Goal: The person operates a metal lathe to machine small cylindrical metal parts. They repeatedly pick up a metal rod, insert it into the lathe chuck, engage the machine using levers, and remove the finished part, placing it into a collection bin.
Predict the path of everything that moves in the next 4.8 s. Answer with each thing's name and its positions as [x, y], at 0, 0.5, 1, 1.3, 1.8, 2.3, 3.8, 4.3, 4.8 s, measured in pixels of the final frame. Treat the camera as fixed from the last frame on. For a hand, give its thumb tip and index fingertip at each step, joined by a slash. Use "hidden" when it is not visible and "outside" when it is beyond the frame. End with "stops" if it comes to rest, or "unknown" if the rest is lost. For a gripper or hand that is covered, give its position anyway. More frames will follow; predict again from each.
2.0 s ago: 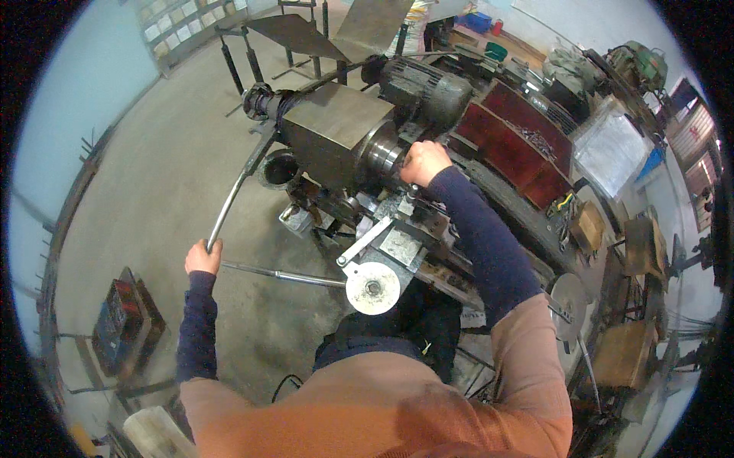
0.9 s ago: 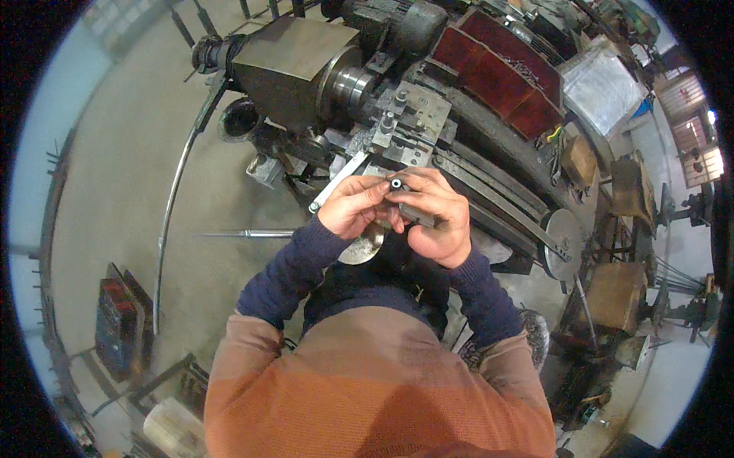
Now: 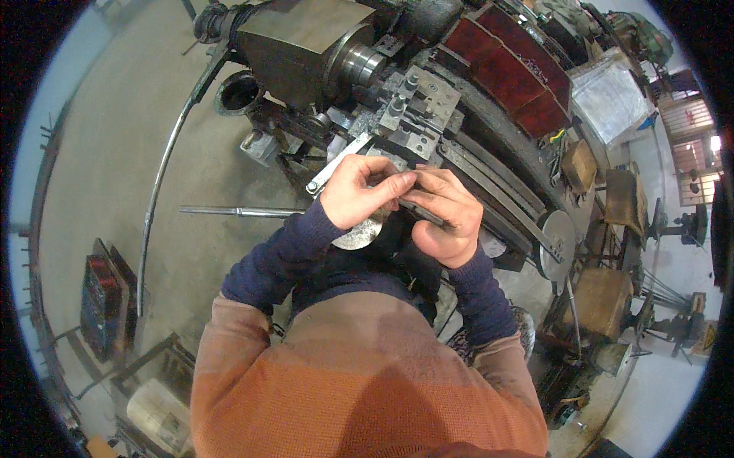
long curved steel collet lever: [164, 163] [164, 163] [164, 163] [164, 163] [164, 163] [167, 155] [141, 139] stops
steel feed lever with grey disc: [575, 315] [575, 315] [575, 315] [575, 315] [575, 315] hidden [583, 305] [570, 300] [549, 317]
small cylindrical metal part: [412, 175] [414, 184] [414, 183] [406, 173] [375, 153] [380, 78] [389, 73] stops
left hand: [411, 179]/[402, 191] [401, 177]/[405, 196] [402, 177]/[405, 193] [400, 170]/[401, 186] [376, 157]/[379, 164] [155, 187]/[146, 178] [244, 138]/[241, 135] [193, 187]/[191, 185] [185, 201]/[185, 195]
right hand: [421, 221]/[412, 191] [429, 223]/[413, 196] [428, 224]/[413, 191] [422, 218]/[411, 189] [408, 185]/[394, 169] [392, 86]/[388, 78] [554, 245]/[557, 234] [560, 307]/[569, 309] [535, 326]/[544, 329]

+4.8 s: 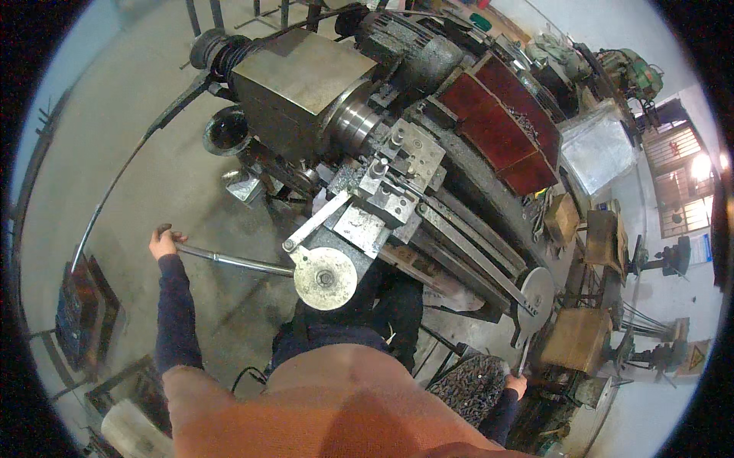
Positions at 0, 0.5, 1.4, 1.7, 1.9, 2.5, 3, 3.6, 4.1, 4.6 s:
long curved steel collet lever: [130, 163] [130, 163] [130, 163] [130, 163] [130, 163] [130, 163] [130, 163] [130, 163] [159, 153] [155, 176]
steel feed lever with brass disc: [229, 260] [231, 253] [256, 208] [257, 208] [258, 207] [255, 200] stops
steel feed lever with grey disc: [523, 364] [517, 363] [527, 355] [520, 359] [520, 356] [548, 357] stops
lathe carriage with tool post: [393, 187] [395, 185] [403, 166] stops
small cylindrical metal part: [376, 137] [376, 137] [376, 137] [376, 137] [376, 137] [376, 137] [376, 137] [376, 137] [359, 126] [488, 116]
left hand: [166, 231]/[166, 225] [168, 219]/[170, 211] [225, 155]/[224, 156] [227, 153]/[225, 153] [225, 153]/[226, 156] [223, 150]/[222, 154] [238, 175]/[224, 177] [209, 171]/[205, 162] [130, 189]/[118, 193] [150, 214]/[142, 224]
right hand: [509, 373]/[518, 374] [506, 372]/[511, 377] [520, 365]/[523, 368] [507, 369]/[515, 375] [510, 365]/[516, 371] [529, 348]/[545, 346] [483, 355]/[492, 348] [488, 227]/[498, 203] [357, 148]/[359, 135] [476, 128]/[482, 121]

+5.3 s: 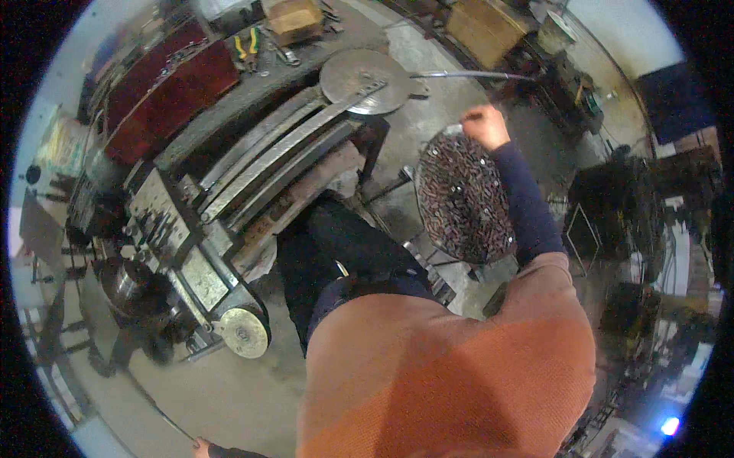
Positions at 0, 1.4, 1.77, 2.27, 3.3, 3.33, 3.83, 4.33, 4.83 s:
long curved steel collet lever: [149, 401] [156, 399] [162, 425] [162, 425] [184, 415] [186, 415] [184, 413] [175, 423] [169, 422]
small cylindrical metal part: hidden [450, 154] [364, 171] [244, 261] [149, 254] stops
left hand: [193, 436]/[196, 442] [189, 418]/[185, 425] [178, 375]/[167, 365] [243, 270]/[244, 268] [216, 437]/[213, 440] [220, 436]/[217, 438] [220, 430]/[217, 434] [201, 448]/[193, 447] [188, 446]/[187, 446]
right hand: [462, 125]/[462, 120] [451, 175]/[449, 163] [395, 206]/[368, 183] [296, 271]/[253, 268] [155, 251]/[150, 248] [156, 252]/[150, 249] [153, 251]/[147, 247] [151, 255]/[143, 253] [155, 249]/[147, 249]

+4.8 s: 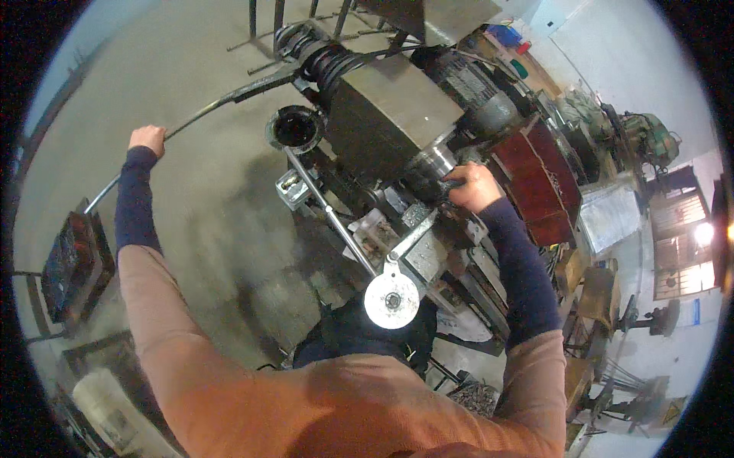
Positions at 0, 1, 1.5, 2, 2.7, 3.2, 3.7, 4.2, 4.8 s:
long curved steel collet lever: [193, 118] [187, 138] stops
steel feed lever with brass disc: [331, 214] [331, 214] [323, 217] [317, 217] [302, 199] [259, 257] [260, 252] [244, 253] [248, 263]
steel feed lever with grey disc: hidden [536, 387] [519, 391] [512, 396] [527, 390] [515, 395] [511, 398] [532, 390] [542, 390]
lathe carriage with tool post: [445, 223] [445, 223] [461, 203] [459, 203] [446, 194] [433, 221] [433, 220] [415, 213] [412, 221]
left hand: [155, 137]/[155, 135] [268, 165]/[263, 159] [295, 152]/[288, 153] [291, 152]/[284, 148] [274, 142]/[268, 144] [212, 219]/[203, 221] [218, 209]/[211, 208] [202, 222]/[194, 226] [283, 179]/[273, 170]
right hand: [452, 193]/[448, 179] [528, 389]/[535, 386] [505, 405]/[509, 406] [497, 406]/[502, 411] [521, 392]/[525, 399] [504, 405]/[504, 413] [498, 409]/[499, 416] [524, 393]/[528, 398] [498, 391]/[508, 390]

